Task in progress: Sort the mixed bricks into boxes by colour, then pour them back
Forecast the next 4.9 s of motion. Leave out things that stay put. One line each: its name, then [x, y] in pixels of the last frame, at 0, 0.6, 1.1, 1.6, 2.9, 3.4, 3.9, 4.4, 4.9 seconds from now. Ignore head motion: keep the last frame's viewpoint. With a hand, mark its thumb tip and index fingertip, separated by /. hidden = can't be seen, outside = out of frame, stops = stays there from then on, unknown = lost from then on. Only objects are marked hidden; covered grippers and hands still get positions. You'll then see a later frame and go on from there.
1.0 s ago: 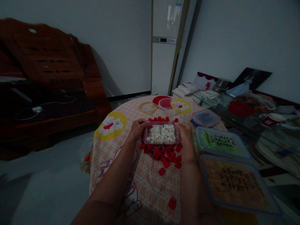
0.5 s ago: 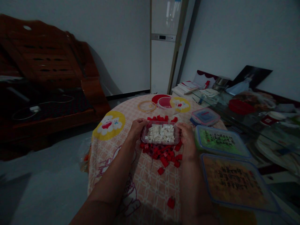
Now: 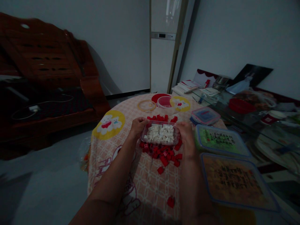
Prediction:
clear hinged plastic box: [159, 133] [159, 133] [162, 132] [163, 132] [166, 122] [165, 122] [166, 123] [165, 122] [164, 123]
white bricks: [159, 134] [160, 135] [163, 135] [164, 134] [166, 123] [165, 122] [167, 123] [165, 122] [164, 123]
left hand: [150, 121]/[147, 123] [150, 120]/[148, 122] [149, 124]/[152, 119] [152, 128]/[154, 124] [162, 126]/[159, 128] [164, 126]/[162, 130] [159, 125]/[158, 124] [159, 121]/[160, 122] [156, 120]/[157, 123]

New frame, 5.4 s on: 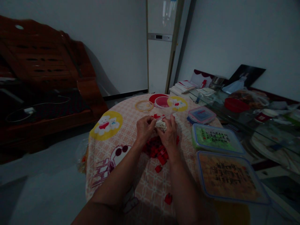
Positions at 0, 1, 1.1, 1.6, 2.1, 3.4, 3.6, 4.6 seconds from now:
clear hinged plastic box: [161, 124] [160, 123] [160, 124] [159, 126] [159, 132] [159, 130] [159, 129] [148, 123]
white bricks: [161, 124] [160, 124] [160, 124] [159, 127] [162, 134] [161, 131] [159, 129] [148, 124]
left hand: [155, 120]/[155, 124] [156, 120]/[154, 122] [156, 121]/[154, 121] [148, 122]/[149, 119] [149, 120]/[150, 118] [144, 116]/[143, 115] [149, 117]/[150, 117] [141, 120]/[142, 111]
right hand: [157, 128]/[161, 120] [158, 129]/[160, 129] [159, 129]/[161, 129] [163, 132]/[167, 131] [172, 127]/[177, 135] [173, 125]/[176, 133] [173, 124]/[172, 131] [157, 127]/[155, 124]

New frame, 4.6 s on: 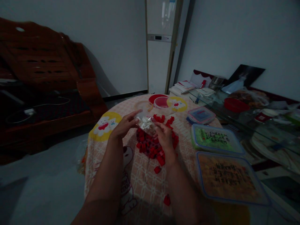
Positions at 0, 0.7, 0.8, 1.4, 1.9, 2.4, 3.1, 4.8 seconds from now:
clear hinged plastic box: [147, 124] [153, 122] [155, 121] [178, 118] [181, 118] [183, 113] [182, 91] [178, 103]
white bricks: [147, 124] [156, 125] [157, 127] [165, 129] [164, 132] [158, 131] [149, 143] [149, 143]
pile of red bricks: [154, 144] [154, 144] [154, 144] [154, 144] [160, 149] [157, 146] [156, 150] [156, 150]
left hand: [140, 120]/[142, 112] [141, 113]/[141, 108] [140, 114]/[140, 109] [160, 136]/[163, 132] [162, 132]/[165, 128] [150, 124]/[151, 118] [150, 127]/[149, 121] [150, 126]/[150, 122]
right hand: [156, 127]/[154, 124] [165, 123]/[162, 127] [166, 122]/[162, 126] [186, 122]/[181, 124] [187, 123]/[184, 123] [185, 116]/[185, 116] [183, 95]/[182, 94] [206, 110]/[211, 110]

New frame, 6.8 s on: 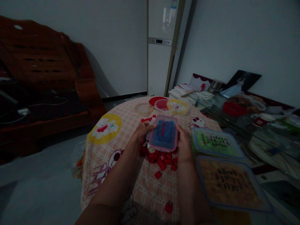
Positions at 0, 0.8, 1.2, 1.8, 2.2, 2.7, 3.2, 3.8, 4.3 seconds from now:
small clear plastic tub: [164, 134] [161, 143] [162, 144] [167, 128] [174, 124] [171, 124] [169, 126] [167, 127] [166, 129]
pink-rimmed clear lid: [164, 133] [161, 143] [162, 143] [168, 127] [175, 122] [171, 122] [170, 124] [167, 122] [141, 105]
blue bricks: [164, 134] [161, 142] [162, 142] [167, 128] [174, 123] [170, 123] [169, 126] [167, 126] [165, 128]
left hand: [158, 126]/[153, 126] [155, 123]/[150, 128] [155, 123]/[151, 126] [152, 117]/[150, 119] [161, 124]/[158, 124] [159, 124]/[153, 125] [156, 120]/[154, 122] [156, 119]/[153, 118] [133, 110]/[130, 109]
right hand: [176, 124]/[174, 126] [169, 128]/[172, 133] [170, 128]/[173, 133] [185, 125]/[182, 123] [189, 126]/[186, 126] [183, 126]/[181, 126] [183, 125]/[182, 126] [182, 127]/[180, 127] [180, 125]/[178, 126]

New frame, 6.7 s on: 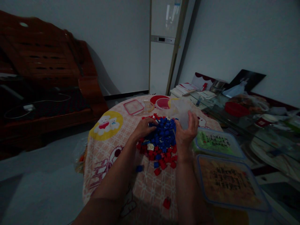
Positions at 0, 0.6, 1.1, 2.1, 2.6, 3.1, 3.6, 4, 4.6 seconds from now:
small clear plastic tub: [182, 112] [190, 114] [195, 117] [202, 114] [198, 117] [196, 118] stops
left hand: [154, 128]/[157, 125] [158, 129]/[161, 124] [166, 129]/[167, 123] [155, 129]/[157, 123] [143, 122]/[142, 119] [145, 123]/[144, 120] [143, 119]/[142, 116] [158, 156]/[156, 139] [177, 194]/[180, 186]
right hand: [178, 119]/[188, 111] [188, 119]/[199, 112] [192, 120]/[204, 114] [206, 117]/[223, 114] unknown

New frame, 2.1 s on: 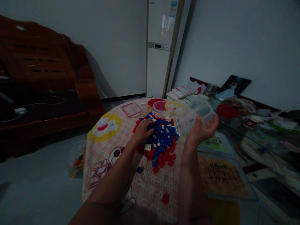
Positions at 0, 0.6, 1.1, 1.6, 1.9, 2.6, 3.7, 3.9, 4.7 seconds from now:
small clear plastic tub: [196, 116] [193, 118] [191, 120] stops
lidded box of yellow bricks: [224, 177] [224, 177] [224, 177] [224, 177] [224, 177] [224, 177] [227, 183] [225, 186] [216, 191]
left hand: [153, 130]/[154, 125] [141, 124]/[140, 121] [143, 125]/[142, 122] [141, 121]/[141, 118] [156, 156]/[154, 140] [175, 191]/[178, 184] [198, 163]/[190, 161] [194, 168]/[187, 164] [186, 160]/[182, 152]

